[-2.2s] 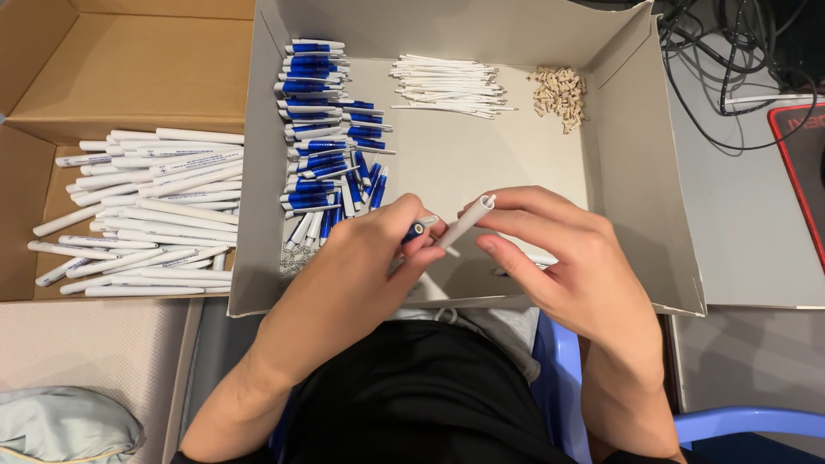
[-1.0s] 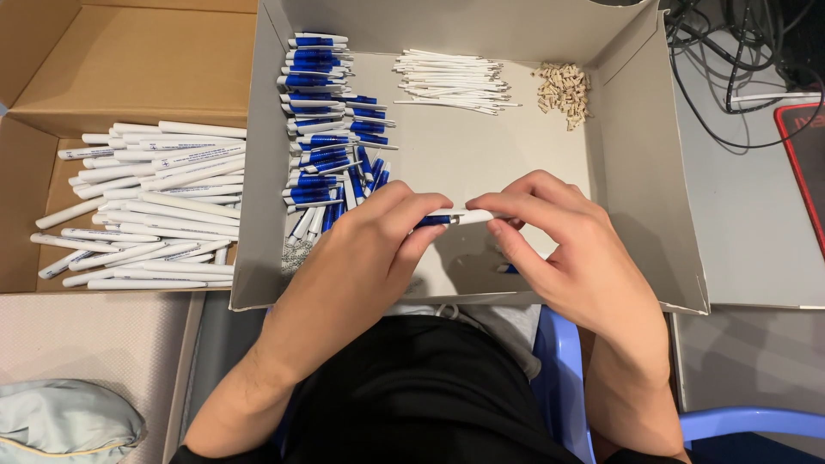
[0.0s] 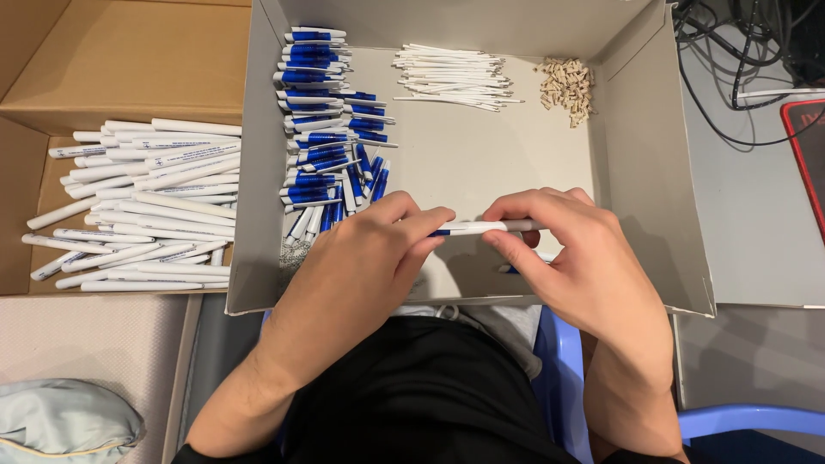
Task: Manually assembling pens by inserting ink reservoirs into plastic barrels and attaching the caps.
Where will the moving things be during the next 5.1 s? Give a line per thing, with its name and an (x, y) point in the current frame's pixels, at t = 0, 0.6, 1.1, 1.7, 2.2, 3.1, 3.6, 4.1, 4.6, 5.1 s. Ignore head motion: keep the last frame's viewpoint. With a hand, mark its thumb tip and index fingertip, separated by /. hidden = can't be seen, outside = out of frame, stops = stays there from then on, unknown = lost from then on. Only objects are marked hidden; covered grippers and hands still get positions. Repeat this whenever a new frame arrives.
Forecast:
left hand: (437, 243)/(440, 235) (432, 241)/(445, 225) (426, 243)/(453, 201) (435, 244)/(450, 223) (435, 243)/(451, 221) (436, 240)/(453, 219) (437, 233)/(456, 214) (433, 235)/(455, 211) (434, 227)/(465, 207) (431, 245)/(465, 212)
right hand: (491, 235)/(487, 225) (490, 241)/(488, 231) (484, 247)/(480, 217) (492, 242)/(491, 234) (493, 245)/(495, 232) (497, 236)/(485, 230) (495, 235)/(482, 224) (503, 234)/(489, 228) (532, 236)/(515, 230) (537, 240)/(509, 228)

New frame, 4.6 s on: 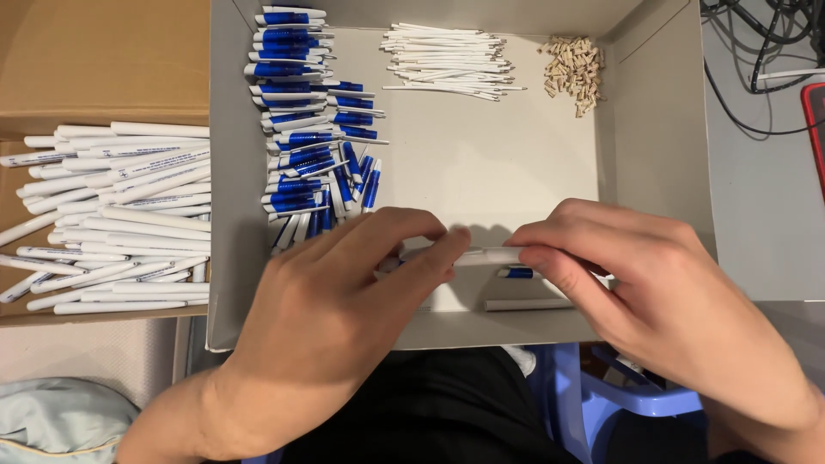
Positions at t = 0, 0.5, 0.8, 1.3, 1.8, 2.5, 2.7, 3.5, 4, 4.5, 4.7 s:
white printed pen barrel: (503, 255) (511, 251) (519, 248) (514, 255) (511, 263) (514, 263) (492, 264) (507, 263) (502, 264) stops
blue pen cap with white clip: (441, 255) (451, 262) (447, 258) (444, 265) (440, 268) (438, 267) (438, 267) (433, 266) (432, 269) stops
left hand: (427, 254)/(461, 236) (423, 270)/(460, 236) (422, 266)/(448, 234) (402, 269)/(442, 242) (407, 273)/(437, 244) (414, 278)/(436, 253) stops
right hand: (534, 259)/(514, 247) (538, 261)/(508, 243) (531, 268)/(523, 249) (523, 274)/(511, 256) (513, 278)/(506, 265) (507, 281)/(506, 263) (514, 265)/(510, 277) (507, 299)/(503, 246) (515, 278)/(501, 257) (515, 273)/(494, 258) (515, 279)/(498, 250)

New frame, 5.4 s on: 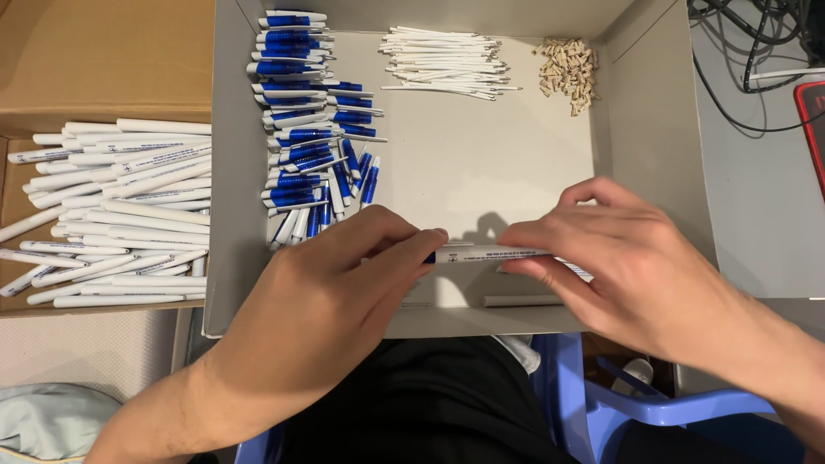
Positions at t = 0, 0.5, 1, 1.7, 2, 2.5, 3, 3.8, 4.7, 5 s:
white printed pen barrel: (500, 254) (548, 221) (555, 237) (568, 240) stops
blue pen cap with white clip: (429, 258) (492, 215) (511, 234) stops
white printed pen barrel: hidden hidden hidden hidden hidden (154, 242) (219, 212) (395, 131) (347, 69) (377, 123)
thin white ink refill: hidden hidden hidden hidden hidden hidden (516, 52) (485, 152) stops
blue pen cap with white clip: (369, 183) (369, 183) (369, 183) (369, 183) (369, 183) (369, 183) (369, 183) (369, 183) (362, 185) (421, 194)
left hand: (421, 267)/(436, 241) (353, 242)/(355, 184) (272, 220)/(272, 209) (158, 249)/(164, 238) (159, 243)/(167, 236) (130, 239)/(141, 233) unknown
right hand: (518, 273)/(503, 242) (570, 238)/(553, 211) (576, 241)/(591, 243) (580, 210)/(586, 199) (597, 146)/(613, 149) (530, 85)/(541, 93) (565, 90)/(579, 84) (532, 153)/(554, 162) (391, 183)/(382, 185) (437, 198)/(440, 182)

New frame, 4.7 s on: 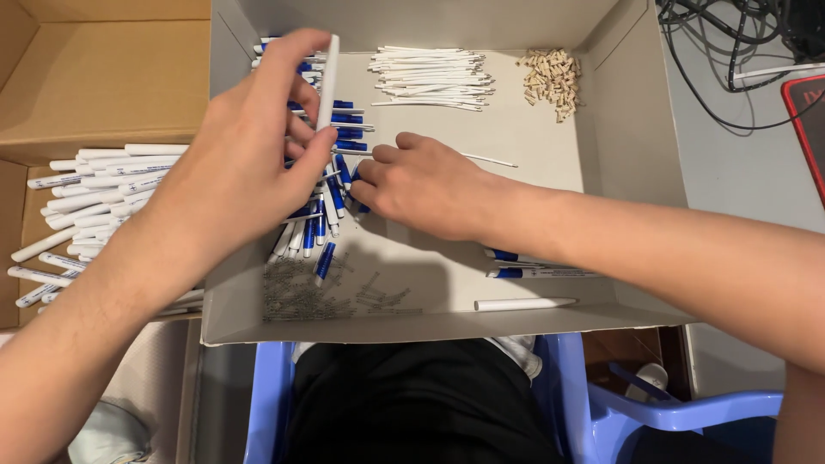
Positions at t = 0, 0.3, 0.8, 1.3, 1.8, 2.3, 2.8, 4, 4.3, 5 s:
white printed pen barrel: (329, 84) (365, 133) (392, 165) (416, 194) stops
blue pen cap with white clip: (357, 193) (414, 200) (475, 169) (454, 156) (389, 200) (391, 206) (385, 207) (413, 253) (418, 256) (418, 261)
left hand: (324, 135)/(327, 56) (351, 167)/(355, 172) (414, 199)/(423, 176) (447, 173)/(427, 172) (375, 204)/(376, 211) (382, 212)/(376, 217) (378, 214)/(377, 211) (414, 264)/(429, 255) (413, 268)/(430, 256) (412, 269)/(426, 263)
right hand: (387, 191)/(379, 193) (432, 204)/(434, 188) (488, 172)/(480, 157) (462, 163)/(465, 145) (588, 112)/(578, 119) (585, 112)/(569, 123) (512, 126)/(500, 124) (448, 247)/(445, 247) (446, 254)/(445, 244) (442, 268)/(451, 259)

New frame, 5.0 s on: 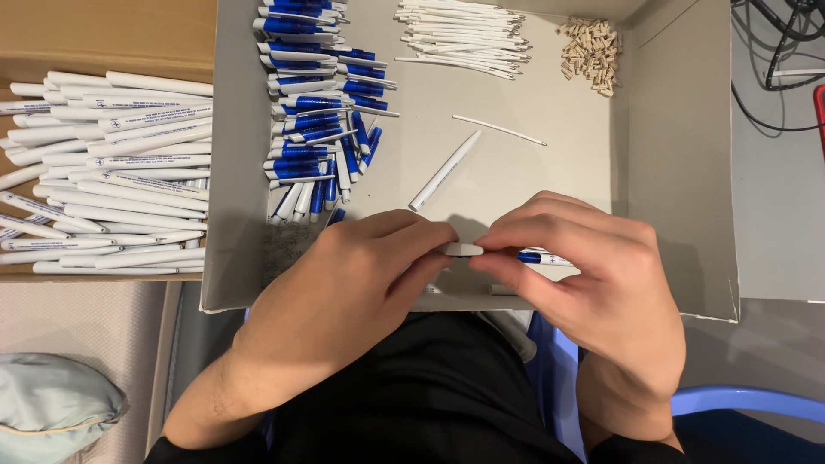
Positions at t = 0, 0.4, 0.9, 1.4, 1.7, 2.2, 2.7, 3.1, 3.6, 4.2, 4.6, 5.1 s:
blue pen cap with white clip: (462, 250) (462, 246) (463, 250) (463, 248) (463, 248) (462, 250) (434, 239) (341, 208) (356, 215) (391, 137) (421, 93) (424, 97)
small beige plastic insert: hidden (488, 248) hidden hidden hidden hidden (445, 239) (344, 210) (363, 217) (400, 141) (437, 96) (437, 102)
left hand: (444, 256)/(457, 250) (446, 256)/(457, 249) (445, 254)/(456, 252) (446, 255)/(457, 250) (444, 255)/(458, 249) (443, 256)/(458, 249) (428, 252)/(435, 230) (340, 218)/(346, 195) (346, 219)/(360, 191) (383, 155)/(399, 132) (426, 111)/(429, 109) (418, 109)/(429, 107)
right hand: (474, 257)/(487, 249) (477, 257)/(478, 235) (478, 255)/(481, 240) (480, 254)/(482, 239) (478, 257)/(481, 239) (478, 257)/(477, 240) (496, 271)/(501, 258) (421, 251)/(430, 247) (408, 240)/(408, 243) (535, 116)/(529, 114) (540, 94)/(530, 90) (550, 107)/(542, 104)

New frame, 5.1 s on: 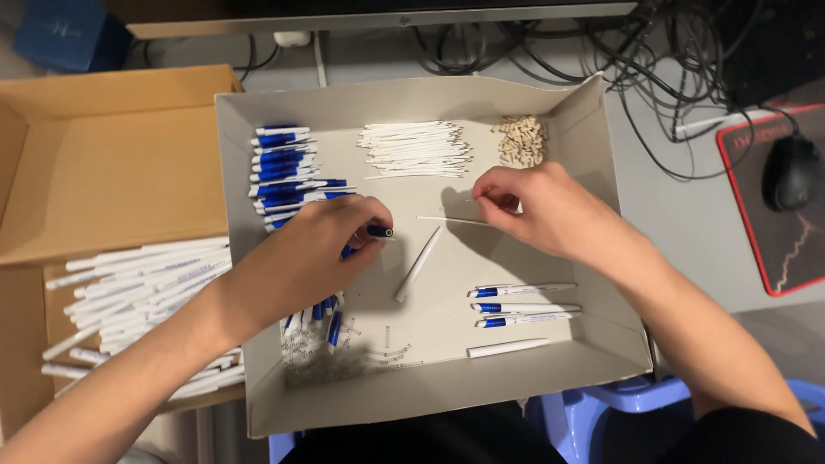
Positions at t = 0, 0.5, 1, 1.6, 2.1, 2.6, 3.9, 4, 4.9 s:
thin white ink refill: (459, 220) (442, 229) (439, 229) (431, 253) (431, 256) (437, 251) (443, 273) (440, 275) (454, 270)
blue pen cap with white clip: (379, 232) (390, 208) (393, 209) (411, 252) (347, 277) (339, 268) (376, 288) (377, 290) (385, 277)
small metal spring: hidden hidden hidden hidden (493, 241) (487, 250) (478, 268) (478, 267) (484, 261)
left hand: (376, 244)/(384, 238) (393, 219)/(390, 228) (393, 227)/(389, 228) (413, 257)/(416, 252) (391, 266)/(361, 299) (383, 263)/(348, 296) (403, 289)/(422, 280) (402, 291)/(422, 282) (418, 301)/(423, 268)
right hand: (481, 209)/(475, 203) (472, 238)/(468, 234) (483, 240)/(460, 224) (470, 259)/(465, 260) (493, 247)/(487, 244) (483, 254)/(480, 256) (467, 278)/(463, 272) (465, 278)/(463, 276) (466, 269)/(465, 268)

